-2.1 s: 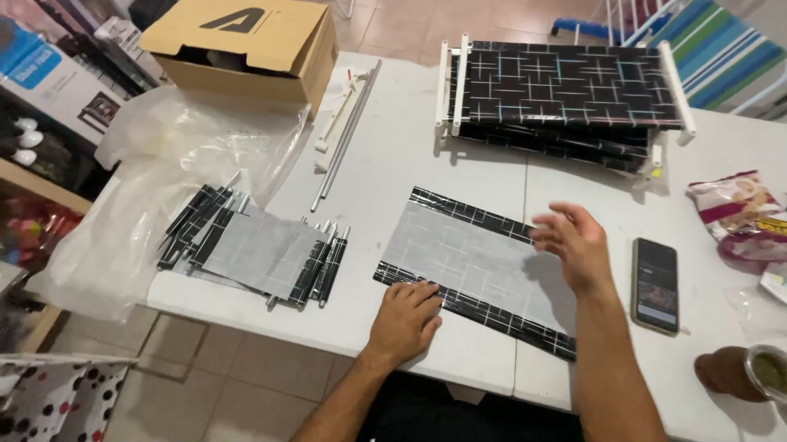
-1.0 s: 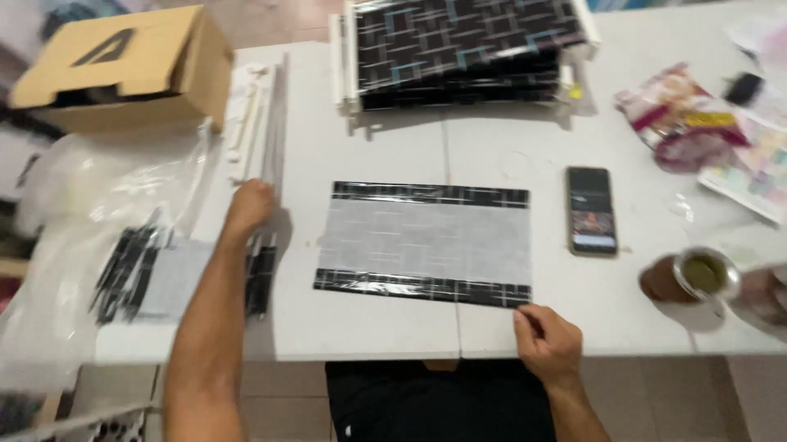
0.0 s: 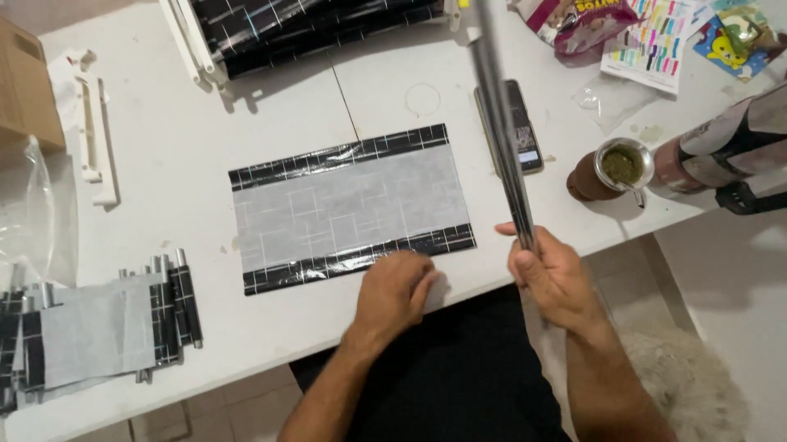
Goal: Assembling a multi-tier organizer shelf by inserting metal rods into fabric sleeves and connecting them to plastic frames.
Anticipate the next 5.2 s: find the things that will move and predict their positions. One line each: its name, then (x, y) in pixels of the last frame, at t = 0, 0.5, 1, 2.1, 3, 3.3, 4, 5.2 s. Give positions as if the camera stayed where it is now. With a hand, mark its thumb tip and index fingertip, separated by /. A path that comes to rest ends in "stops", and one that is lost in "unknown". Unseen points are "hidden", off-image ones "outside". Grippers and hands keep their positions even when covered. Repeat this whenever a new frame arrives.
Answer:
black patterned fabric shelf panel: (350, 209) (333, 181) (328, 180) (306, 182) (353, 188) (309, 183) stops
long metal rod: (502, 153) (577, 281) (556, 280) (482, 262) (337, 242) (280, 234) stops
long metal rod: (509, 147) (549, 244) (514, 248) (505, 243) (420, 239) (491, 203) (544, 257) (522, 245)
left hand: (440, 274)/(435, 270) (418, 236)/(416, 236) (409, 237)/(407, 235) (387, 239)/(399, 240) (419, 276)/(430, 268) (398, 227)/(393, 226) (408, 168)/(420, 173) (422, 187)/(426, 187)
right hand: (516, 250)/(499, 229) (591, 299)/(594, 285) (565, 295)/(565, 279) (548, 277)/(551, 265) (463, 276)/(464, 263) (535, 250)/(529, 242) (567, 271)/(564, 260) (532, 243)/(531, 236)

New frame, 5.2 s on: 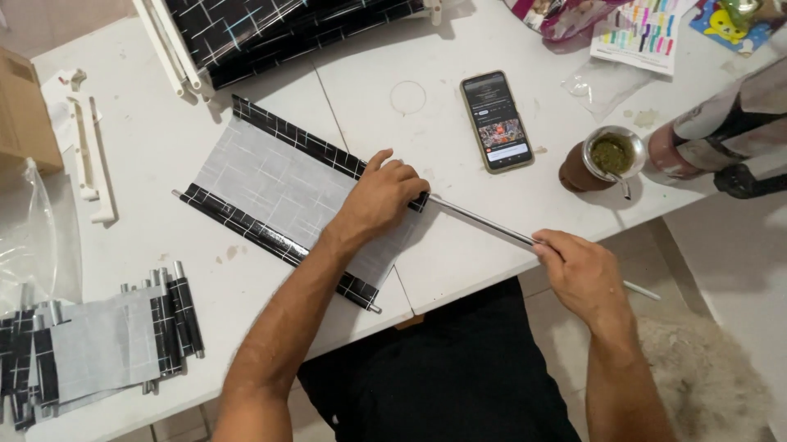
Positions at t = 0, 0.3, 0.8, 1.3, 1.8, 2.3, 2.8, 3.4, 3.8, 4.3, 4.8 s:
black patterned fabric shelf panel: (301, 196) (342, 226) (340, 231) (330, 228) (269, 162) (298, 204) stops
long metal rod: (275, 250) (275, 250) (275, 250) (275, 250) (262, 109) (290, 152) stops
long metal rod: (529, 241) (454, 214) (434, 196) (357, 166) (328, 166) (335, 280) stops
maroon snack bag: (559, 20) (559, 20) (559, 20) (559, 20) (559, 20) (559, 20) (559, 20) (559, 20) outside outside outside
left hand: (419, 192)/(423, 191) (465, 226)/(468, 217) (424, 210)/(414, 212) (411, 200)/(407, 205) (355, 184)/(354, 178) (395, 295)/(391, 290) (399, 294)/(398, 289) (508, 10)/outside outside outside/(572, 3) (571, 39)/(572, 31)
right hand: (534, 242)/(533, 234) (480, 233)/(480, 208) (534, 221)/(532, 209) (446, 220)/(451, 172) (482, 206)/(490, 181) (460, 236)/(460, 228) (450, 245)/(452, 247) (490, 234)/(496, 245) (502, 229)/(504, 242) (504, 225)/(504, 241) (494, 232)/(498, 245)

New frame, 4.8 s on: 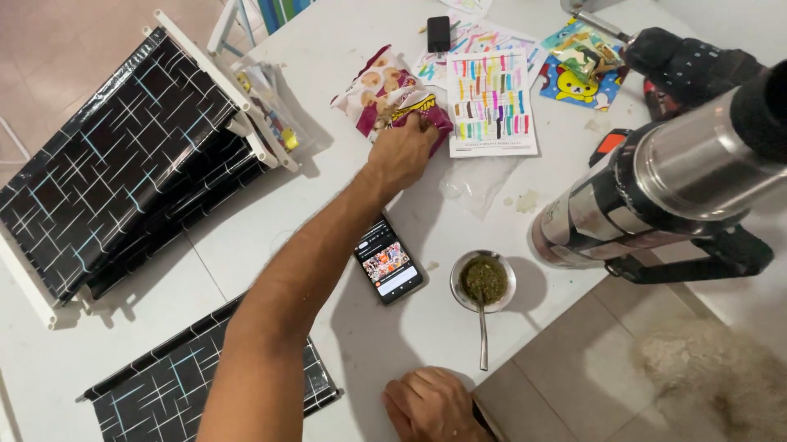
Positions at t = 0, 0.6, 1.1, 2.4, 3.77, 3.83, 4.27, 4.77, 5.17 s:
small pale snack pieces: hidden hidden (333, 283) outside outside outside outside outside outside
left hand: (430, 144)/(433, 131) (419, 131)/(414, 139) (334, 283)/(359, 282) outside/(267, 434) outside outside outside outside outside
right hand: (385, 394)/(399, 400) (387, 391)/(401, 400) (384, 393)/(386, 371) outside outside outside outside outside outside

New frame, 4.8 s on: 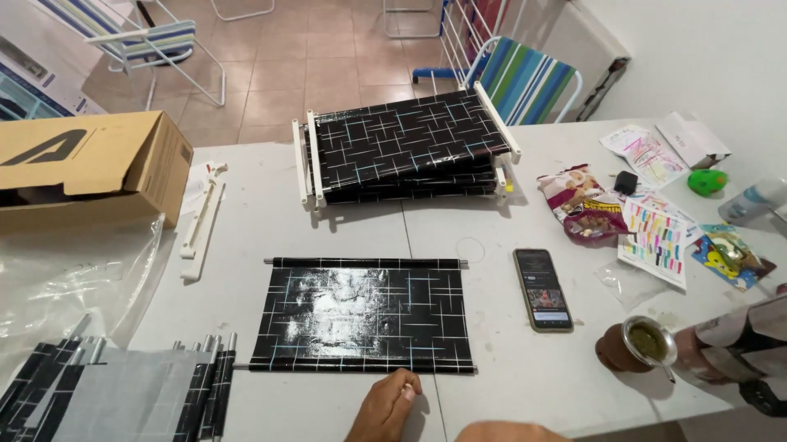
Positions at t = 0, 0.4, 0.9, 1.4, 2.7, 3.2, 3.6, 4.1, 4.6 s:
white plastic side frame: (205, 233) (205, 233) (205, 233) (205, 233) (205, 233) (214, 209) (206, 207) (485, 400) (513, 380)
small pale snack pieces: (407, 390) (409, 396) (431, 360) (423, 395) hidden hidden hidden hidden hidden
left hand: (410, 387)/(418, 397) (419, 402)/(417, 410) (409, 399)/(432, 389) (429, 399)/(428, 394) (347, 319)/(353, 278) (221, 246)/(205, 231) (207, 234)/(214, 246) (455, 412)/(446, 403) (437, 268)/(438, 254)
right hand: outside (417, 407)/(406, 397) (441, 366)/(433, 354) outside (494, 393)/(498, 384) (495, 399)/(499, 394) (487, 389)/(487, 391) (446, 407)/(437, 365) (505, 330)/(500, 299)

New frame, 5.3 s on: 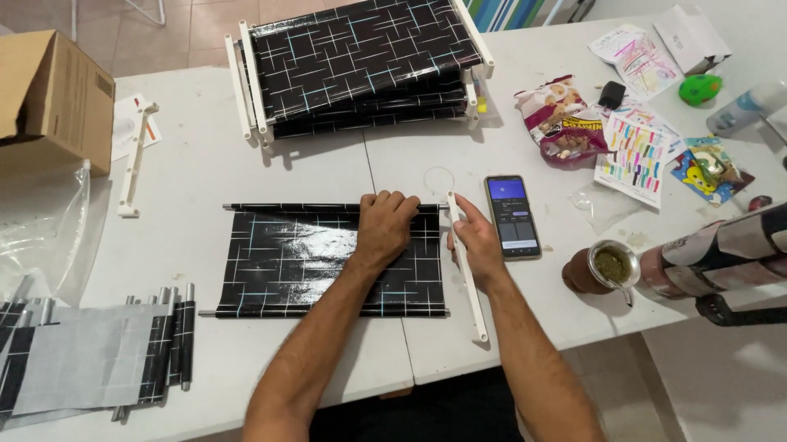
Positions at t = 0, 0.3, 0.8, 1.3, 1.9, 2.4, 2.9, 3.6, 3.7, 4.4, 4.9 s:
black patterned fabric shelf panel: (332, 260) (329, 260) (326, 263) (324, 267) (333, 255) (330, 262) (327, 273) (337, 264) (341, 236) (330, 253) (334, 256)
long metal rod: (334, 207) (332, 206) (319, 210) (312, 223) (302, 253) stops
long metal rod: (325, 313) (325, 313) (325, 313) (325, 313) (326, 308) (326, 314) (325, 325) (334, 323) (335, 290) (326, 301) (331, 304)
white plastic side frame: (467, 268) (465, 266) (451, 272) (447, 274) (446, 246) (443, 250) (438, 249) (450, 239) (458, 233) (447, 239) (442, 237)
left hand: (417, 208)/(417, 205) (417, 209)/(416, 206) (414, 210)/(411, 212) (410, 211)/(407, 216) (440, 296)/(440, 293) (448, 295)/(446, 292) (450, 298)/(449, 291) (463, 311)/(462, 305) (467, 316)/(465, 314) (425, 282)/(430, 283) (435, 288)/(437, 287)
right hand: (459, 222)/(455, 195) (459, 222)/(455, 194) (449, 230)/(449, 200) (444, 230)/(446, 202) (453, 287)/(466, 260) (461, 276)/(469, 262) (465, 270)/(471, 263) (471, 260)/(482, 258) (474, 254)/(482, 253) (461, 261)/(475, 256) (459, 261)/(473, 256)

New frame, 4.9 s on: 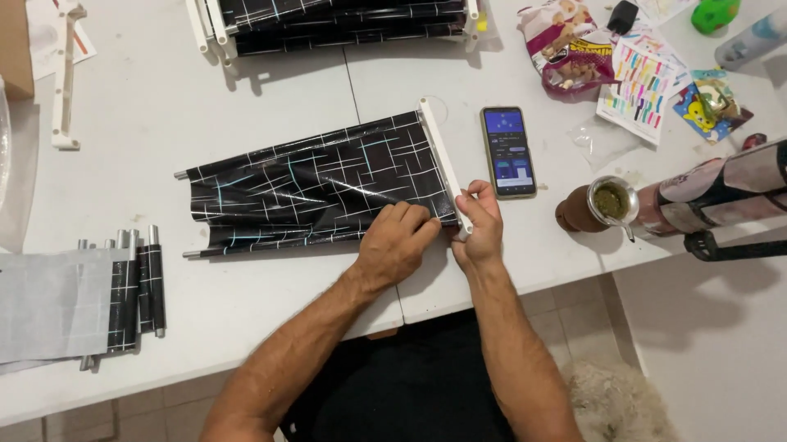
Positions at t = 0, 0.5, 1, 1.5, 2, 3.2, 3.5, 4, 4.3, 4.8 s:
black patterned fabric shelf panel: (322, 190) (314, 190) (326, 188) (306, 89) (402, 91) (324, 202) (324, 202) (313, 194) (310, 220) (309, 223)
long metal rod: (300, 145) (300, 145) (307, 131) (432, 56) (283, 28) (316, 144) (316, 144) (315, 142) (320, 159) (321, 157)
long metal rod: (322, 242) (308, 248) (310, 240) (182, 133) (459, 185) (332, 282) stops
white plastic side frame: (445, 167) (437, 165) (448, 193) (399, 231) (262, 302) (180, 235) stops
white plastic side frame: (65, 76) (65, 76) (65, 76) (65, 76) (65, 76) (363, 167) (447, 333) (510, 260) (494, 233) (470, 225)
left hand: (433, 226)/(435, 225) (432, 225)/(428, 233) (419, 275)/(407, 248) (314, 231)/(314, 214) (264, 143)/(255, 119) (290, 245)/(296, 232) (388, 258)/(400, 276) (396, 137)/(397, 125) (403, 154)/(402, 153) (413, 151)/(406, 154)
right hand: (458, 197)/(473, 192) (446, 203)/(467, 201) (446, 229)/(468, 201) (455, 232)/(488, 194) (415, 224)/(414, 212) (453, 256)/(429, 259) (428, 291)/(402, 258) (523, 211)/(510, 190) (489, 177)/(488, 144) (462, 173)/(459, 143)

